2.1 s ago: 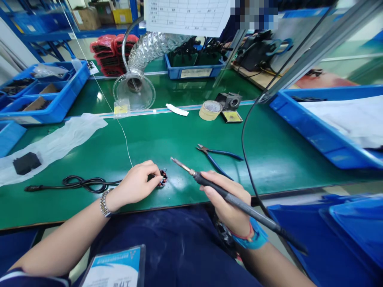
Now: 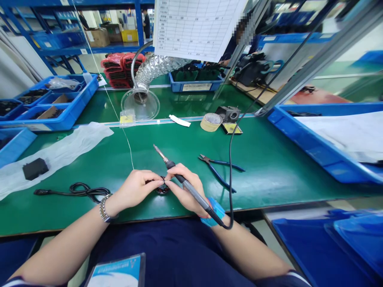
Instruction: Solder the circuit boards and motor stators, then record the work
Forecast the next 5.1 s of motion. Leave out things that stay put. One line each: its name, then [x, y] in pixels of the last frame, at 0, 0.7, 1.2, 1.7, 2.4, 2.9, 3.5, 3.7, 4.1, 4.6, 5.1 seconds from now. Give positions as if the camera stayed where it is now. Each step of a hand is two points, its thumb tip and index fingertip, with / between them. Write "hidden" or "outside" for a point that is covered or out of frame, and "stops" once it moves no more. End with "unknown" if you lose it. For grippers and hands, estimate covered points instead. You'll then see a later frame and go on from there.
soldering iron: [184, 183] [188, 183] [208, 189] [232, 208] [228, 205] [227, 204] [234, 202] [235, 201] [248, 139] [260, 126] [245, 120]
thin solder wire: [127, 142] [129, 142] [130, 143] [128, 146] [127, 146] [128, 145] [128, 145] [128, 145] [128, 146] [110, 140] [110, 140]
left hand: [164, 181]/[165, 189] [165, 173]/[161, 181] [167, 175]/[165, 182] [167, 176]/[163, 185] [166, 176]/[164, 184] [167, 176]/[165, 184] [166, 176]/[165, 183] [166, 176]/[165, 184] [167, 175]/[163, 184] [150, 148]/[149, 154] [146, 157]/[149, 153]
right hand: [167, 180]/[166, 175] [172, 179]/[169, 170] [185, 179]/[183, 176] [205, 197]/[197, 190] [202, 196]/[194, 189] [202, 195]/[195, 188] [206, 193]/[199, 187] [209, 193]/[201, 185] [233, 134]/[232, 132] [256, 119]/[257, 120] [229, 112]/[226, 119]

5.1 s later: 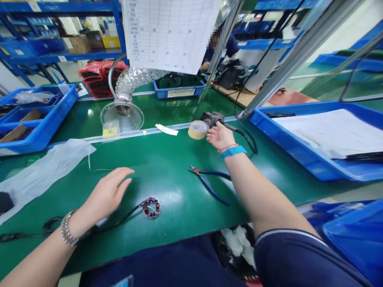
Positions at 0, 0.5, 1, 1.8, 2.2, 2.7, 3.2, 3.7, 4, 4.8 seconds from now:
motor stator with black cable: [151, 208] [151, 217] [165, 239] [145, 228] [147, 217] [153, 222] [157, 221] [161, 216] stops
left hand: [130, 181]/[133, 175] [138, 199]/[143, 199] [130, 222]/[123, 234] [131, 221]/[136, 216] [142, 209]/[142, 216] [146, 209]/[145, 215] [148, 207]/[148, 211] [151, 204]/[150, 206] [153, 203]/[153, 207] [152, 207]/[155, 209]
right hand: [212, 121]/[210, 128] [147, 225]/[145, 194] [160, 213]/[139, 217] [145, 240]/[141, 206] [154, 225]/[150, 210] [151, 209]/[150, 210] [151, 207]/[152, 209] [159, 202]/[157, 204] [156, 204]/[153, 207] [156, 200]/[155, 206]

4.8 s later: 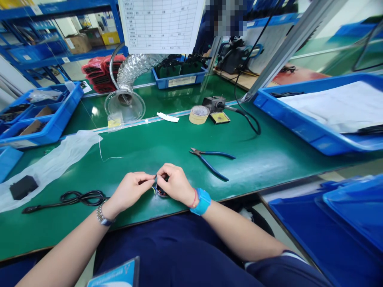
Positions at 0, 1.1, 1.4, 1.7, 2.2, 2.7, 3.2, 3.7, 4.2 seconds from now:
motor stator with black cable: [162, 187] [164, 182] [165, 181] [164, 181] [164, 181] [164, 179] [166, 179] stops
left hand: [155, 180]/[159, 184] [158, 184]/[161, 182] [156, 184]/[160, 186] [159, 184]/[162, 186] [159, 185]/[163, 185] [158, 185]/[162, 183] [160, 187]/[163, 190] [163, 189]/[165, 192] [163, 186]/[165, 188]
right hand: [159, 176]/[159, 180] [168, 184]/[162, 185] [169, 184]/[164, 185] [168, 185]/[164, 184] [167, 183]/[165, 188] [168, 184]/[165, 183] [169, 186]/[166, 188] stops

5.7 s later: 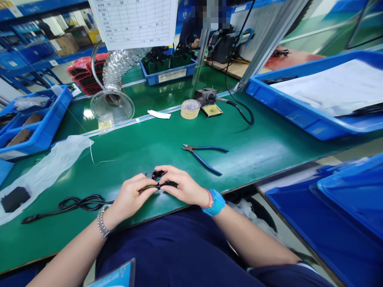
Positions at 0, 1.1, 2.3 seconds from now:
left hand: [156, 188]/[159, 187] [155, 189]/[158, 188] [149, 171]/[154, 172]
right hand: [161, 188]/[159, 187] [160, 185]/[157, 188] [158, 172]/[155, 174]

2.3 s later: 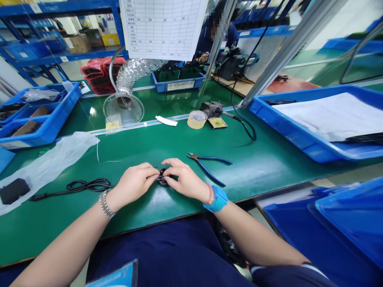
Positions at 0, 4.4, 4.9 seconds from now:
left hand: [157, 175]/[161, 177] [112, 144]/[114, 139] [112, 147]/[115, 143]

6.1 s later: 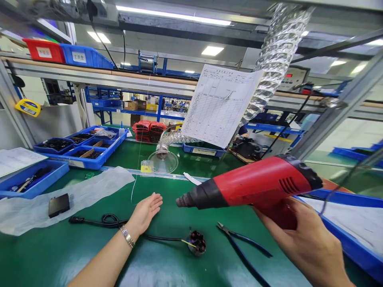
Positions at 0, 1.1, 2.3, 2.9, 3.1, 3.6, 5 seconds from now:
red heat gun: [257, 185] [253, 195] [250, 192] [254, 197] [254, 198] [252, 198] [257, 201]
left hand: [155, 193]/[161, 195] [160, 202]/[159, 205] stops
right hand: [259, 208]/[276, 192] [271, 217]/[278, 202] [266, 215]/[274, 201] [275, 221]/[284, 205] [277, 223]/[283, 207] [275, 223]/[280, 205] [283, 228]/[289, 211]

